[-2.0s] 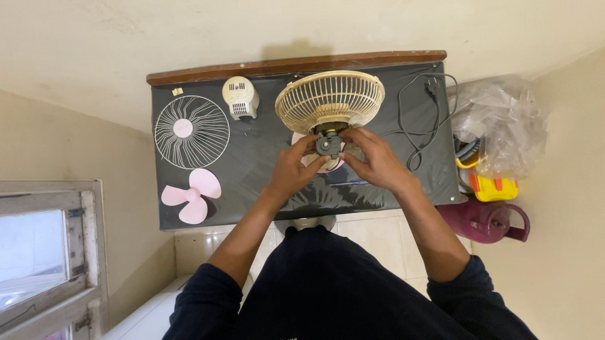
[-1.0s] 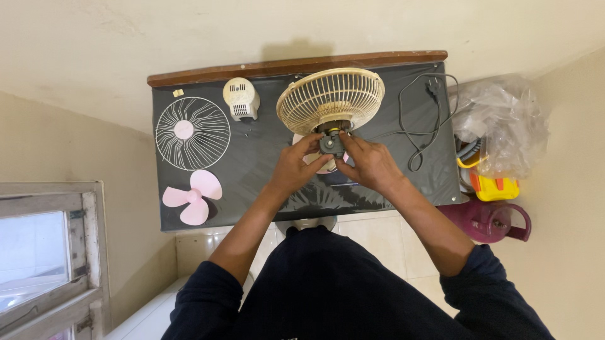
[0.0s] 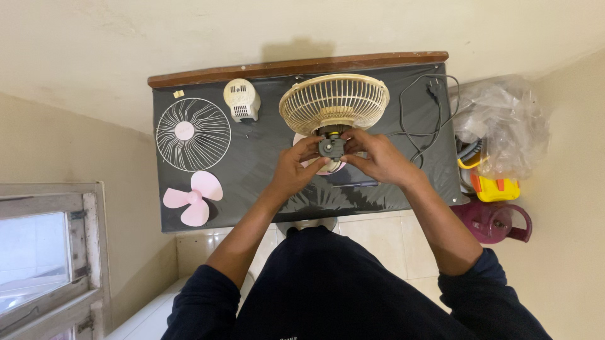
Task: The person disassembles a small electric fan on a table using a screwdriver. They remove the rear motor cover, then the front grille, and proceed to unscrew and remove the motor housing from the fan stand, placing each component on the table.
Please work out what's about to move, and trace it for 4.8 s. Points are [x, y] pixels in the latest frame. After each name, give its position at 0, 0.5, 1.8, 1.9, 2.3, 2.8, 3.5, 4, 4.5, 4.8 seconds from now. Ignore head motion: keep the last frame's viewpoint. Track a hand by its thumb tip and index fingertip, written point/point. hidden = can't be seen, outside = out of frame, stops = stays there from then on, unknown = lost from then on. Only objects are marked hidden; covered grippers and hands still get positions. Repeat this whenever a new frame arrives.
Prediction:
small gray gearbox cover: [331, 148] [331, 146] [332, 148] [333, 150] [334, 156] [334, 159] [285, 177] [252, 173] [250, 155] [252, 150]
left hand: [327, 161]/[325, 138] [326, 160]/[323, 136] [328, 165]/[322, 139] [329, 168]/[322, 143] [333, 176]/[326, 152] [332, 180]/[324, 159] [274, 199]/[267, 176] [233, 189]/[227, 169] [233, 164]/[229, 149] [238, 158]/[234, 145]
right hand: [343, 158]/[342, 137] [343, 158]/[342, 137] [345, 164]/[344, 139] [346, 168]/[345, 142] [351, 172]/[347, 145] [351, 176]/[348, 151] [294, 198]/[291, 173] [250, 192]/[251, 168] [249, 166]/[251, 149] [252, 157]/[254, 143]

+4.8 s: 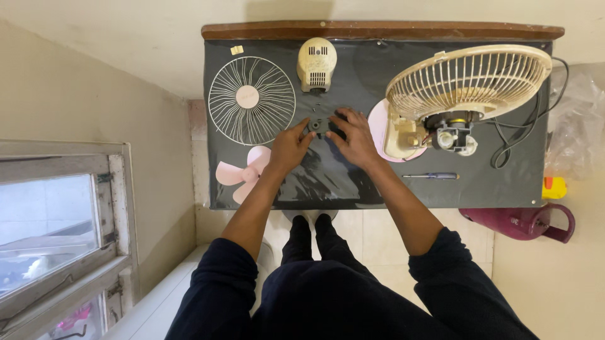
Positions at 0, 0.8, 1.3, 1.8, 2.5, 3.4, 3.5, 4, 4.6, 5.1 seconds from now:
left hand: [314, 135]/[308, 118] [314, 130]/[306, 115] [314, 142]/[307, 124] [331, 186]/[325, 168] [379, 213]/[374, 190] [449, 186]/[439, 161] [447, 179]/[436, 154] [437, 169]/[400, 99] [449, 157]/[404, 79] [456, 154]/[406, 80]
right hand: [329, 135]/[331, 118] [327, 130]/[330, 113] [333, 139]/[335, 122] [354, 178]/[361, 159] [439, 206]/[451, 188] [497, 184]/[512, 165] [493, 180]/[510, 160] [484, 153]/[538, 115] [457, 161]/[546, 93] [462, 142]/[554, 86]

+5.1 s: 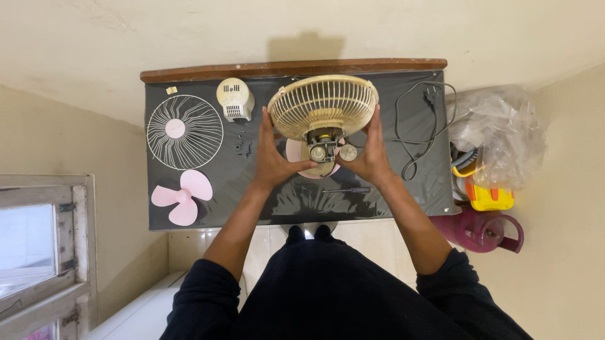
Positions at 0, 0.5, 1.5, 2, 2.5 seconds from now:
cream table fan with rear grille and pink base: [323, 127] [320, 112] [317, 104] [313, 109] [314, 116]
left hand: [317, 165]/[262, 108] [315, 153]/[257, 96] [311, 108]/[272, 83] [307, 97]/[263, 89] [304, 100]/[284, 101]
right hand: [333, 155]/[381, 106] [333, 143]/[378, 93] [328, 124]/[367, 79] [324, 119]/[349, 89] [326, 118]/[346, 102]

